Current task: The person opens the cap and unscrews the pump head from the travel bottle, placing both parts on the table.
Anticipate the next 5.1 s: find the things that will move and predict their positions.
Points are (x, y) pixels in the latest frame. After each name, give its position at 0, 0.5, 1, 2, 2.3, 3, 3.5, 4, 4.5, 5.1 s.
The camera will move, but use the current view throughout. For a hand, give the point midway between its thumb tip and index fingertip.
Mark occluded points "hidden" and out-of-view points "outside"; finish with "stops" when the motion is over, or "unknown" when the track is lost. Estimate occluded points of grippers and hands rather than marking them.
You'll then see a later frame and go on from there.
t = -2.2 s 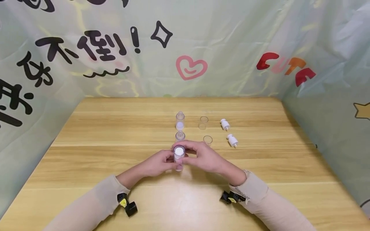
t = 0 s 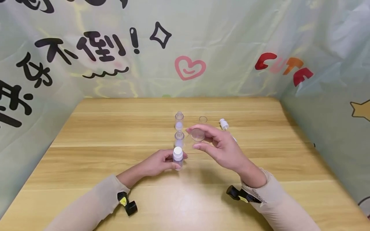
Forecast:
clear plastic cap: (197, 137) (205, 137) (207, 141) (211, 154) (210, 159) (209, 161) (209, 162) hidden hidden hidden
right hand: (195, 139) (203, 139) (208, 141) (212, 155) (212, 160) (211, 162) (207, 152) (194, 149) (182, 150) (176, 154)

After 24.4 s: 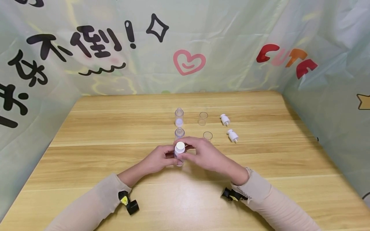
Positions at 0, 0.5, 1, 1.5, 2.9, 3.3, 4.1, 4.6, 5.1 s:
white pump head: (180, 148) (180, 148) (180, 148) (180, 148) (183, 145) (186, 142) (195, 136) (204, 134) (212, 133)
right hand: (178, 153) (179, 152) (178, 149) (177, 150) (181, 148) (184, 145) (194, 136) (204, 135) (213, 134)

